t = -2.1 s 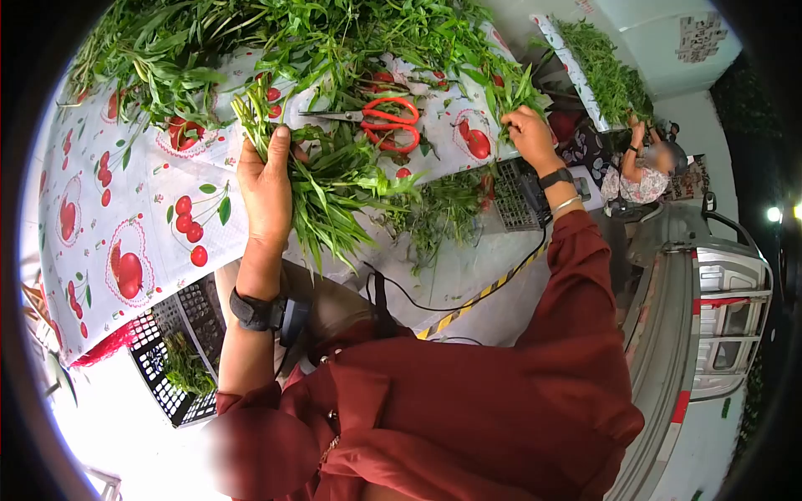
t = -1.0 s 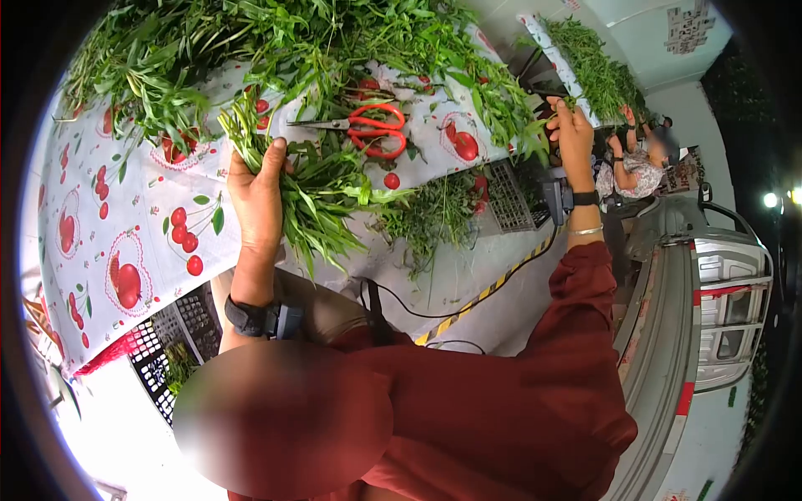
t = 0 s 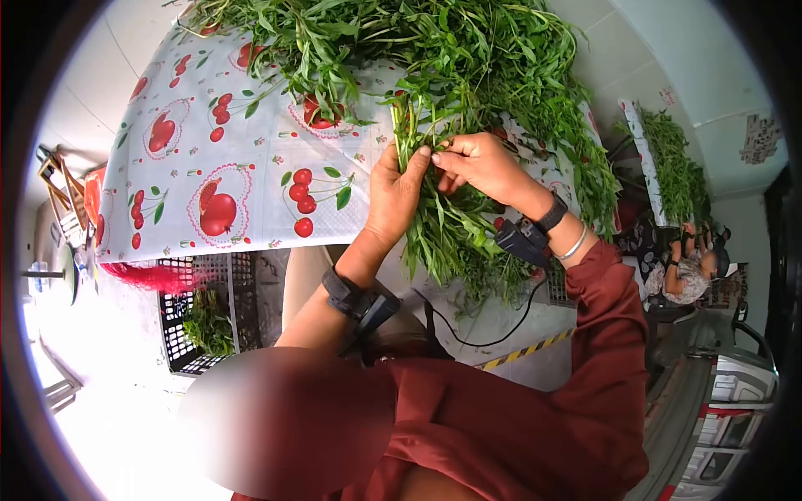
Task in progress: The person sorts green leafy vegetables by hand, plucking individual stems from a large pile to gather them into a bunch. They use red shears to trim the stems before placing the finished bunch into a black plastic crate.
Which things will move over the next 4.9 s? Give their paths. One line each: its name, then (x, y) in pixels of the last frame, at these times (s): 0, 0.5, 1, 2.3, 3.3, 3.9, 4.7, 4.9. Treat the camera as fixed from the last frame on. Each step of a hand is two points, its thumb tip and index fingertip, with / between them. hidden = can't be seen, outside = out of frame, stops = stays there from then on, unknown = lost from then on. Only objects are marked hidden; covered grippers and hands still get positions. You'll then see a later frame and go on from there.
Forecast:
right hand: (437, 158)/(438, 168) (441, 154)/(449, 168) (463, 125)/(456, 125) (581, 227)/(585, 216) (592, 182)/(592, 182) (574, 200)/(575, 202) (566, 107)/(569, 99) (559, 116)/(565, 106)

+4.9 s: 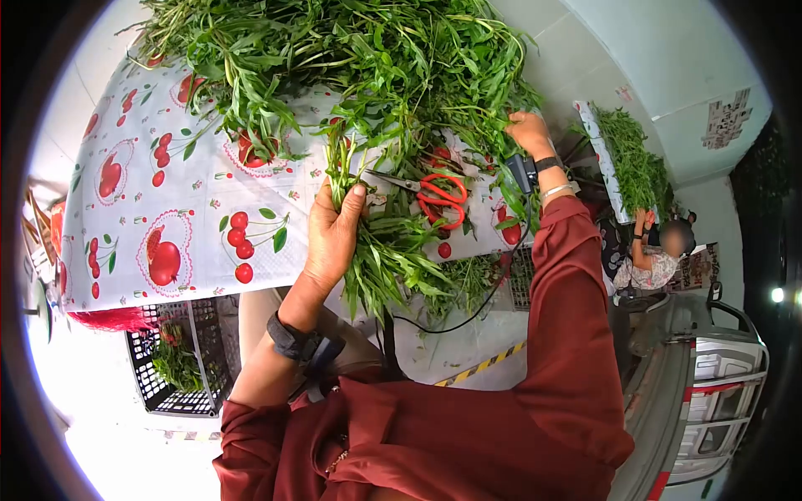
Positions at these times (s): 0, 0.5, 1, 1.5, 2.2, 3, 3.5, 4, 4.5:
leafy green stem: (514, 100) (538, 92) (395, 188) (384, 220) hidden hidden hidden hidden hidden
leafy green stem: hidden hidden hidden hidden hidden (545, 150) (493, 185) (477, 181) (440, 185)
left hand: (361, 185)/(360, 186) (361, 187)/(358, 183) (350, 181)/(352, 168) (350, 181)/(352, 176) (338, 177)/(344, 187) (341, 179)/(345, 183) (343, 179)/(347, 188) (344, 180)/(346, 181) (345, 179)/(350, 175)
right hand: (508, 126)/(514, 116) (539, 109)/(542, 118) (411, 212)/(413, 204) (400, 232)/(398, 220) (480, 184)/(475, 178) (566, 149)/(562, 145) (528, 198)/(521, 179) (501, 191)/(501, 180) (450, 169)/(445, 164)

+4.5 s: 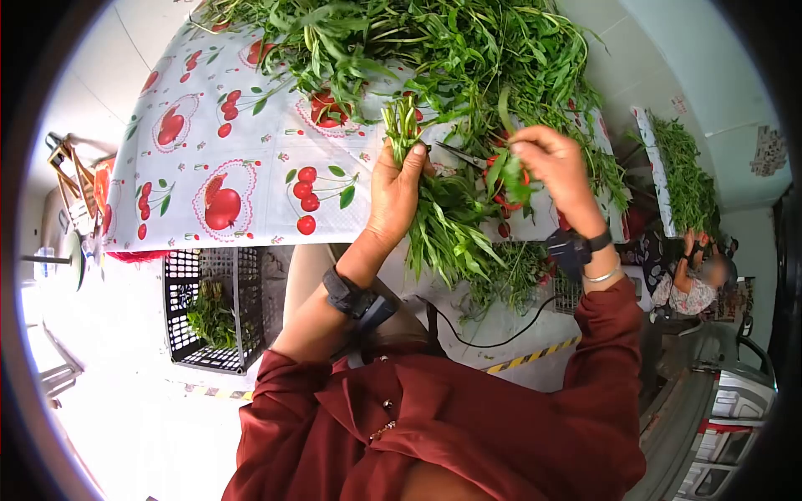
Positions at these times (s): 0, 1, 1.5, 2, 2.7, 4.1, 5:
leafy green stem: hidden hidden hidden (579, 108) (574, 86) (468, 171) (472, 193)
right hand: (518, 148)/(514, 144) (430, 133)/(427, 132) (581, 127)/(583, 119) (605, 132)/(606, 128) (579, 128)/(581, 128) (496, 208)/(492, 206) (513, 206)/(510, 195)

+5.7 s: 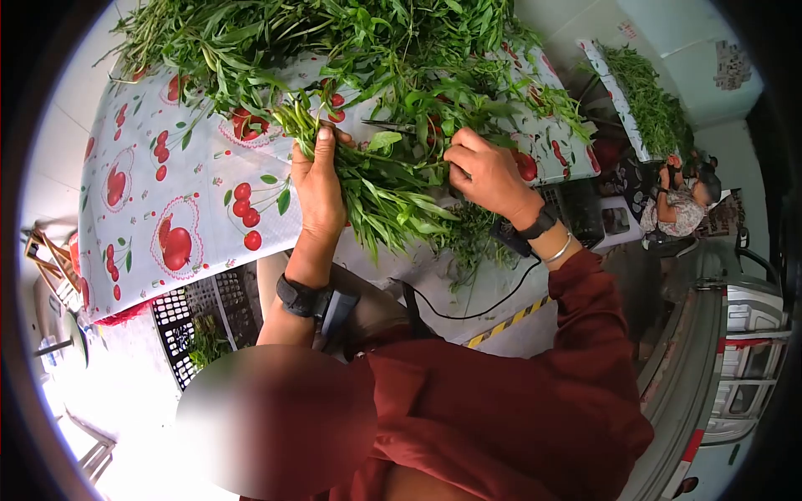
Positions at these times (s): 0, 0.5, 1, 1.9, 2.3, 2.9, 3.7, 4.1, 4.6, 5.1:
leafy green stem: hidden hidden (536, 51) (365, 144) (365, 150) hidden hidden hidden hidden hidden
leafy green stem: hidden hidden hidden hidden hidden hidden (500, 94) (526, 92) (449, 113) hidden
right hand: (459, 163)/(455, 160) (469, 106)/(466, 105) (560, 37)/(550, 24) (330, 106)/(325, 107) (325, 108)/(318, 107) (343, 53)/(343, 57) (490, 104)/(491, 99) (525, 88)/(520, 80) (408, 115)/(364, 108) (371, 149)/(346, 136)

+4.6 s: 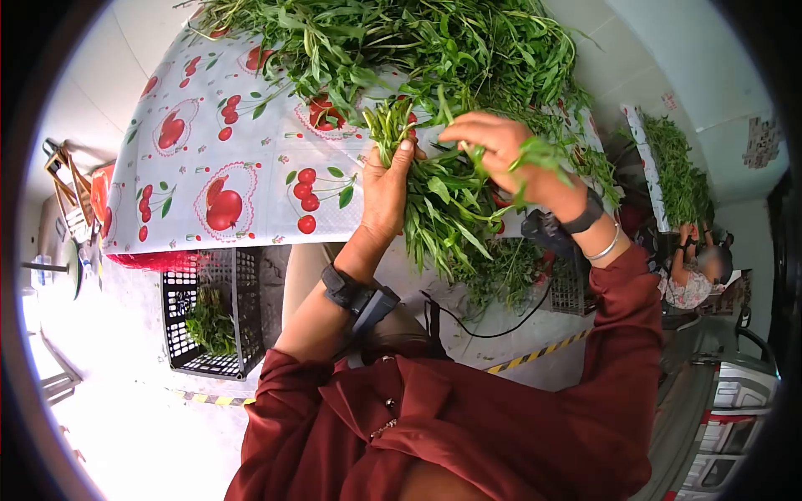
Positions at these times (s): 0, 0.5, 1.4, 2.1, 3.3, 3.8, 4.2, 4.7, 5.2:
leafy green stem: hidden hidden hidden (587, 164) (476, 178) hidden hidden hidden hidden
right hand: (485, 150)/(452, 133) (445, 171)/(426, 153) (519, 160)/(511, 139) (591, 174)/(599, 161) (473, 185)/(472, 172) (480, 170)/(473, 154) (483, 189)/(464, 170) (546, 191)/(540, 176) (582, 175)/(581, 172)

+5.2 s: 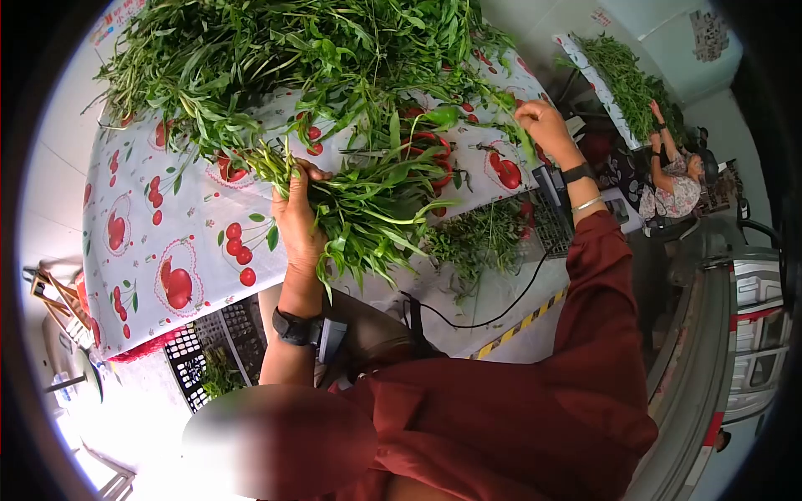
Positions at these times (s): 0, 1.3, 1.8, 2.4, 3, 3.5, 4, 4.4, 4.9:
bunch of leafy greens: (347, 210) (349, 209) (346, 218) (346, 215) (350, 221) (358, 219) (362, 219) (362, 220) (363, 212)
leafy green stem: (516, 123) (501, 129) (393, 196) (395, 199) hidden hidden hidden hidden hidden
left hand: (296, 167)/(306, 168) (300, 169)/(312, 168) (307, 169)/(314, 159) (308, 167)/(311, 155) (322, 171)/(321, 162) (327, 173)/(322, 154) (328, 172)/(327, 159) stops
right hand: (519, 121)/(517, 119) (493, 119)/(491, 118) (382, 183)/(388, 176) (395, 185)/(393, 177) (377, 170)/(375, 163) (337, 170)/(327, 162) (339, 145)/(338, 147) (373, 88)/(369, 93) (502, 131)/(510, 126)

